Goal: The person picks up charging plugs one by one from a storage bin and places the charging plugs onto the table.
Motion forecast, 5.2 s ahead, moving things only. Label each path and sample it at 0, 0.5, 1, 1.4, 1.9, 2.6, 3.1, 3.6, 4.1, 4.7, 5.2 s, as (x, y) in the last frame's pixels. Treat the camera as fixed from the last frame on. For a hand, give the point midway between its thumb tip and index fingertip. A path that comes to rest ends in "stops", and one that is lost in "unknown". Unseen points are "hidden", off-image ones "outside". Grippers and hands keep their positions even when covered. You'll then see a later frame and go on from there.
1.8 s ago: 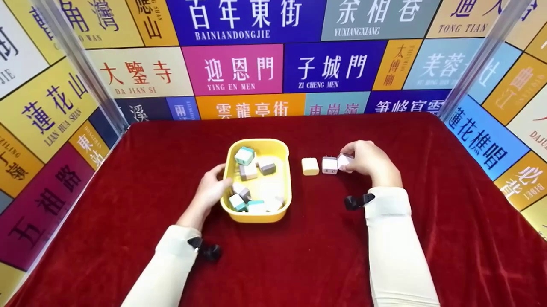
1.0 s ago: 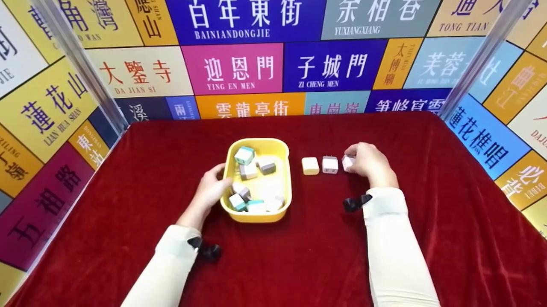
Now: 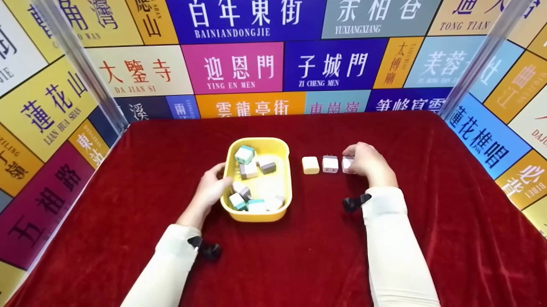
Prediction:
right hand: (350, 159) (348, 150) (330, 147) (314, 149) (294, 157) (273, 176) (265, 184) (267, 196) (274, 200) (277, 198) (276, 194)

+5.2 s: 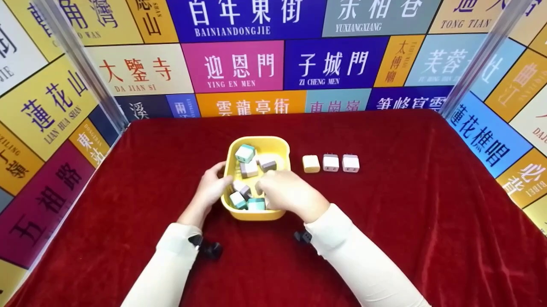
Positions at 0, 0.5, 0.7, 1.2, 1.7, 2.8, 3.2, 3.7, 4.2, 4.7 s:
white and pink charging plug: hidden hidden hidden hidden (270, 190) (325, 160) (347, 163) (356, 162) (366, 163) (371, 162)
right hand: (277, 193) (278, 194) (279, 194) (280, 195) (276, 187) (328, 157) (348, 159) (360, 157) (369, 159) (373, 154)

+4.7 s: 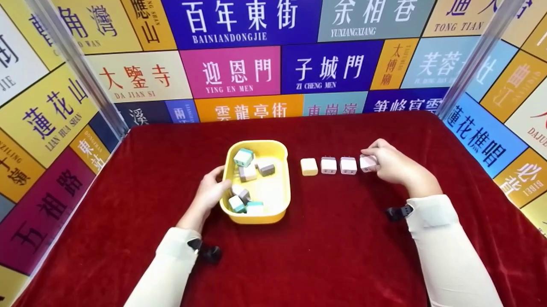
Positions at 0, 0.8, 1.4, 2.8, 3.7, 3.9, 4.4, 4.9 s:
right hand: (370, 156) (371, 159) (371, 160) (371, 162) (371, 161) (373, 160) (366, 154) (350, 150)

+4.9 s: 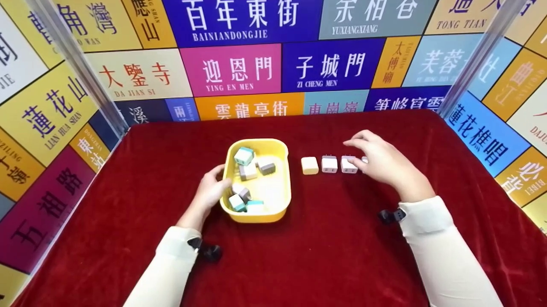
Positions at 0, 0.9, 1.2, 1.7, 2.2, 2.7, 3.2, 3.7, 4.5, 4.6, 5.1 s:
teal and white charging plug: (255, 206) (255, 206) (255, 206) (255, 206) (255, 206) (255, 206) (260, 199) (260, 198) (260, 196) (261, 194) (267, 187)
right hand: (351, 148) (303, 162) (283, 162) (260, 173) (260, 191) (262, 202) (263, 195) (265, 195) (264, 192) (264, 190) (268, 181)

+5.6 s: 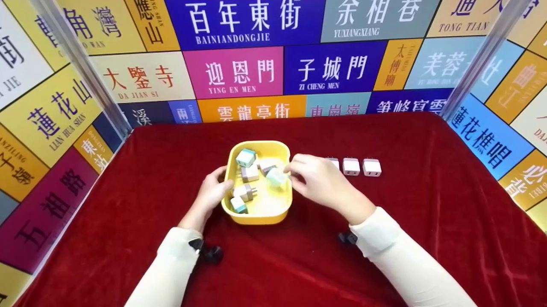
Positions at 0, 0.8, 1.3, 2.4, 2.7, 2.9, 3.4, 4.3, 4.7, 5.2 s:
teal and white charging plug: (276, 177) (263, 187) (262, 187) (264, 189) (266, 191) (266, 193) (266, 196) (286, 173) (315, 169) (364, 165)
right hand: (290, 172) (269, 181) (269, 186) (271, 185) (273, 183) (272, 181) (272, 191) (283, 168) (313, 165) (362, 160)

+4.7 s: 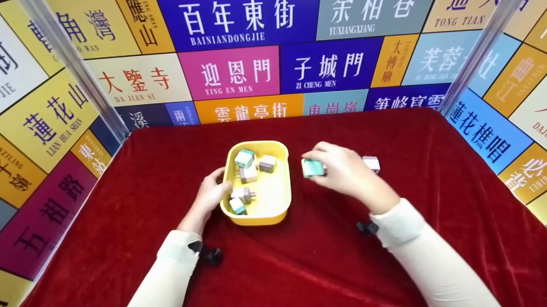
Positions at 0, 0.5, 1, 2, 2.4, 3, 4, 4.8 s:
teal and white charging plug: (313, 168) (362, 163) (390, 160) (394, 164) stops
right hand: (311, 164) (360, 158) (389, 156) (394, 160) stops

